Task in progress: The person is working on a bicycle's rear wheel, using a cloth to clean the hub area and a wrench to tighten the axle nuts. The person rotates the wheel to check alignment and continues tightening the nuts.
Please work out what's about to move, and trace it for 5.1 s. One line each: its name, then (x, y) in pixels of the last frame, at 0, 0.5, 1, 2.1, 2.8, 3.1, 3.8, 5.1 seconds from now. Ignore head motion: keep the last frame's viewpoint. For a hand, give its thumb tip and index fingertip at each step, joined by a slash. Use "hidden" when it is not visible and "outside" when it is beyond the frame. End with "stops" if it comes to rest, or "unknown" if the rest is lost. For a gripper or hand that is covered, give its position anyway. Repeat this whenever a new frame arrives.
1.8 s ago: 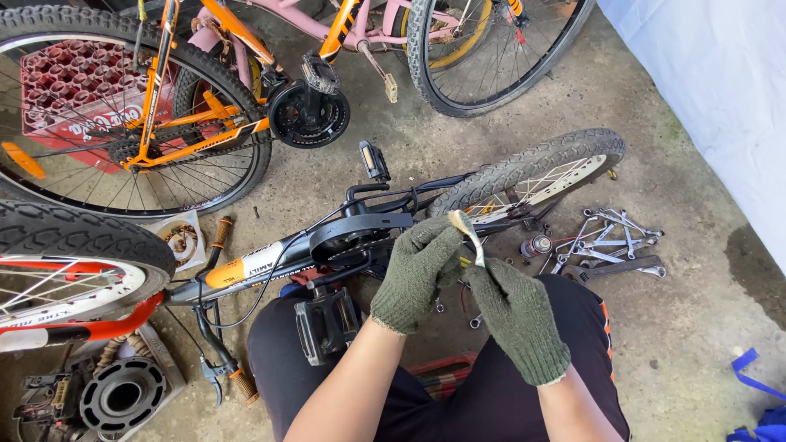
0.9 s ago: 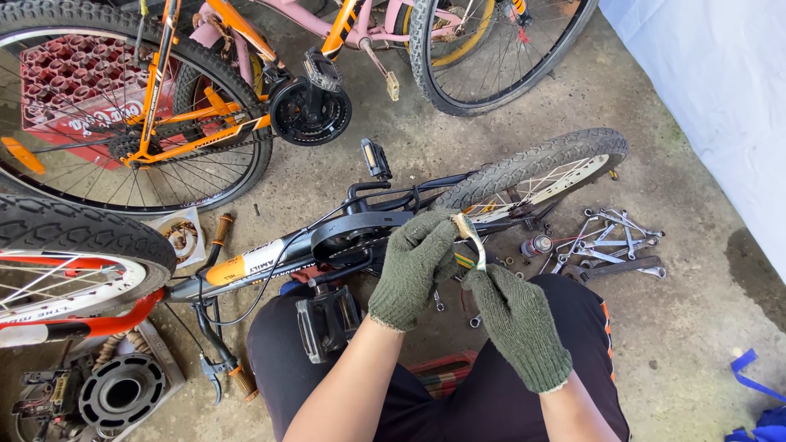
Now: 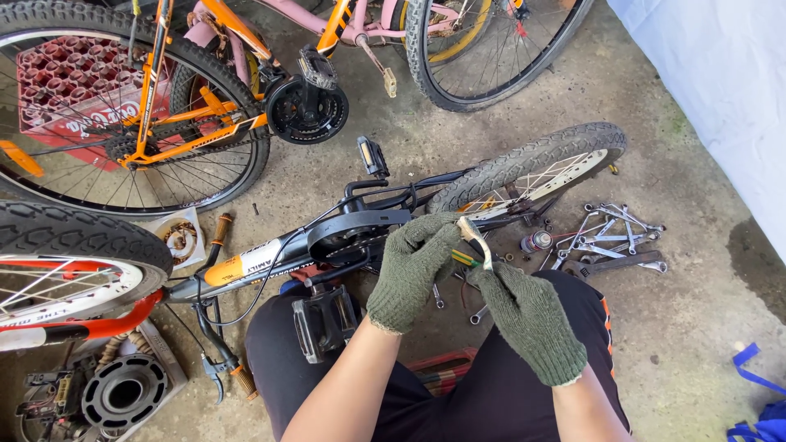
white and green toothbrush: (485, 252) (487, 252) (478, 251) (473, 251) (474, 250) (473, 247) stops
right hand: (484, 285)/(477, 269) (481, 283)/(476, 270) (473, 282)/(473, 260) (468, 283)/(468, 261) (467, 283)/(466, 260) (466, 281)/(464, 260) (463, 278)/(462, 264) (463, 274)/(463, 262)

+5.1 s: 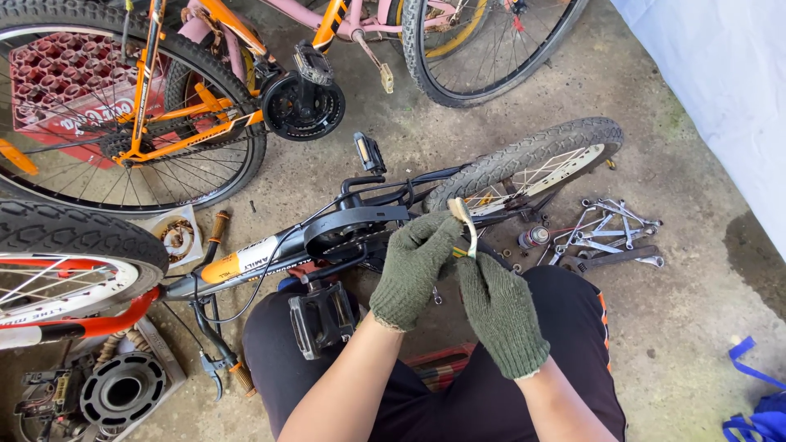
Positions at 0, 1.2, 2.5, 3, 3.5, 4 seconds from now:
white and green toothbrush: (473, 238) (474, 247) (473, 251) (483, 249) (478, 248) (479, 256)
right hand: (465, 271)/(464, 259) (466, 284)/(464, 276) (463, 288)/(462, 280) (473, 285)/(472, 273) (469, 284)/(469, 270) (472, 292)/(471, 279)

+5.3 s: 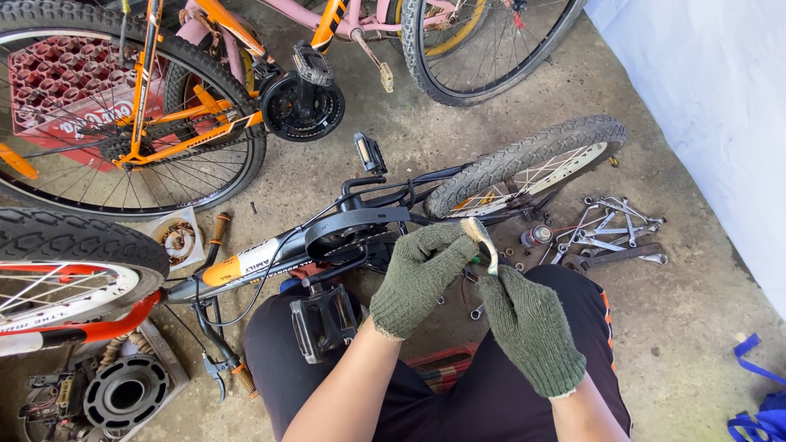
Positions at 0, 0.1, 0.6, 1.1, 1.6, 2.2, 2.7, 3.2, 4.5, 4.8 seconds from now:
left hand: (466, 250)/(476, 235) (471, 250)/(478, 239) (447, 234)/(461, 223) (454, 241)/(465, 228) (457, 240)/(466, 228) (456, 241)/(468, 231) (457, 242)/(468, 233) (461, 243)/(468, 229) (457, 241)/(465, 233) (455, 241)/(464, 230)
right hand: (484, 287)/(480, 272) (485, 284)/(483, 269) (476, 292)/(475, 274) (479, 294)/(478, 279) (481, 294)/(479, 279) (480, 297)/(477, 285) (477, 295)/(472, 284) (478, 292)/(477, 279) (478, 298)/(472, 284) (479, 299)/(464, 315)

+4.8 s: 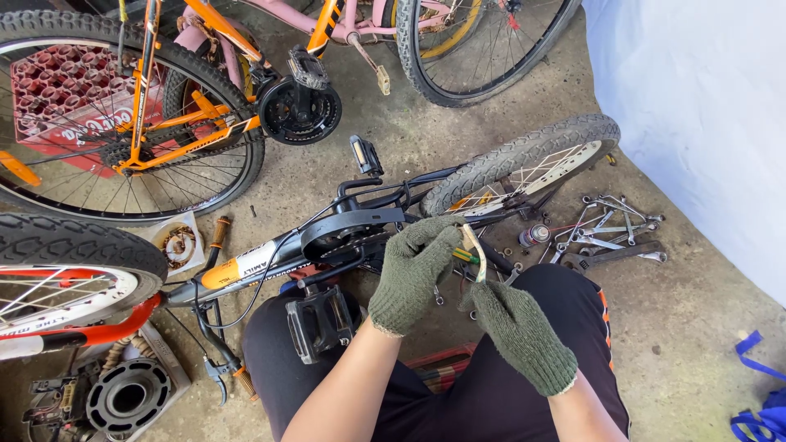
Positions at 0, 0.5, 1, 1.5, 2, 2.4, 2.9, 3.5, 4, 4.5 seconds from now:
white and green toothbrush: (480, 258) (482, 257) (498, 248) (469, 229) (449, 219) (489, 207) (473, 244) (528, 241) (491, 268) hidden
small metal nut: hidden hidden hidden hidden (426, 258) (433, 244) (442, 224) (414, 212) stops
left hand: (452, 239)/(461, 228) (448, 233)/(461, 223) (445, 241)/(453, 241) (428, 253)/(425, 239) (437, 259)/(427, 247) (450, 252)/(456, 242) (432, 234)/(448, 220) (408, 209)/(414, 219) (407, 205)/(412, 220) (411, 208)/(413, 226)
right hand: (477, 297)/(463, 313) (478, 292)/(468, 299) (466, 263)/(478, 228) (437, 259)/(430, 247) (447, 262)/(415, 261) (467, 256)/(457, 261) (475, 284)/(474, 267) (517, 250)/(503, 252) (468, 283)/(471, 290) (467, 252)/(478, 252)

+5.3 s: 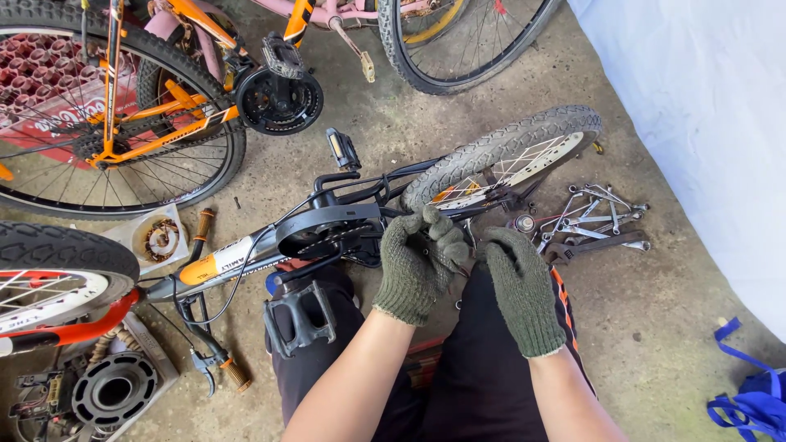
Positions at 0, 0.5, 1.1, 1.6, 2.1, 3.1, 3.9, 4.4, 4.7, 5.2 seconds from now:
black and orange child's bicycle: (318, 235) (318, 235) (318, 235) (334, 210) (329, 214) (337, 206) (338, 209) (345, 212) stops
left hand: (409, 211)/(427, 212) (409, 234)/(418, 249) (349, 147)/(351, 166) (366, 172)/(359, 188) (319, 158)/(320, 178) (329, 159)/(328, 181) (328, 155)/(327, 181) (335, 164)/(329, 191) (337, 164)/(331, 193) (360, 154)/(352, 179)
right hand: (484, 242)/(494, 227) (513, 240)/(521, 224) (479, 172)/(479, 114) (483, 170)/(479, 131) (481, 169)/(476, 142) (474, 173)/(465, 151) (507, 180)/(528, 139) (504, 140)/(509, 119) (466, 152)/(475, 151) (462, 165)/(475, 157)

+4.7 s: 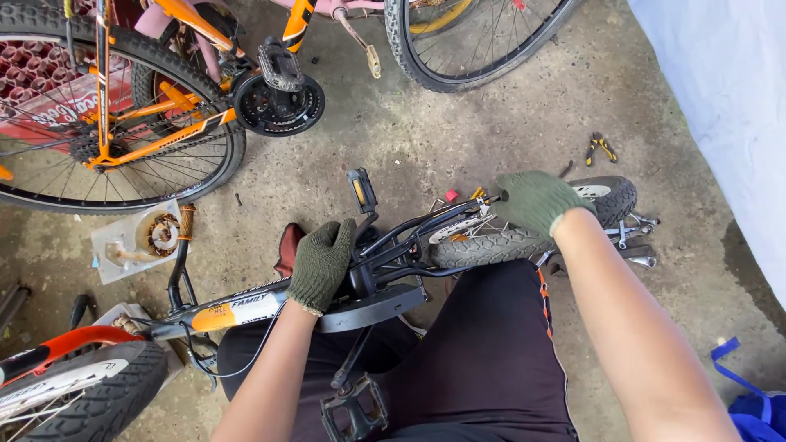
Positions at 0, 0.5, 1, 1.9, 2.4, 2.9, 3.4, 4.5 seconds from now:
black and orange child's bicycle: (361, 276) (364, 285) (356, 283) (354, 285) (353, 282) (324, 258) (325, 254) (320, 251)
white-rimmed rear bicycle wheel: (532, 222) (534, 229) (533, 227) (534, 228) (525, 236) (515, 225) (512, 218) (530, 202)
left hand: (352, 223)/(345, 249) (379, 225)/(369, 252) (412, 169)/(446, 190) (430, 175)/(459, 189) (438, 180)/(441, 195) (428, 193)/(420, 194) (388, 193)/(375, 207) (392, 202)/(377, 210)
right hand: (494, 203)/(503, 197) (489, 220)/(504, 211) (478, 225)/(486, 193) (482, 210)/(496, 191) (486, 223)/(487, 207) (535, 250)/(540, 211) (547, 233)/(544, 204) (549, 212)/(536, 181)

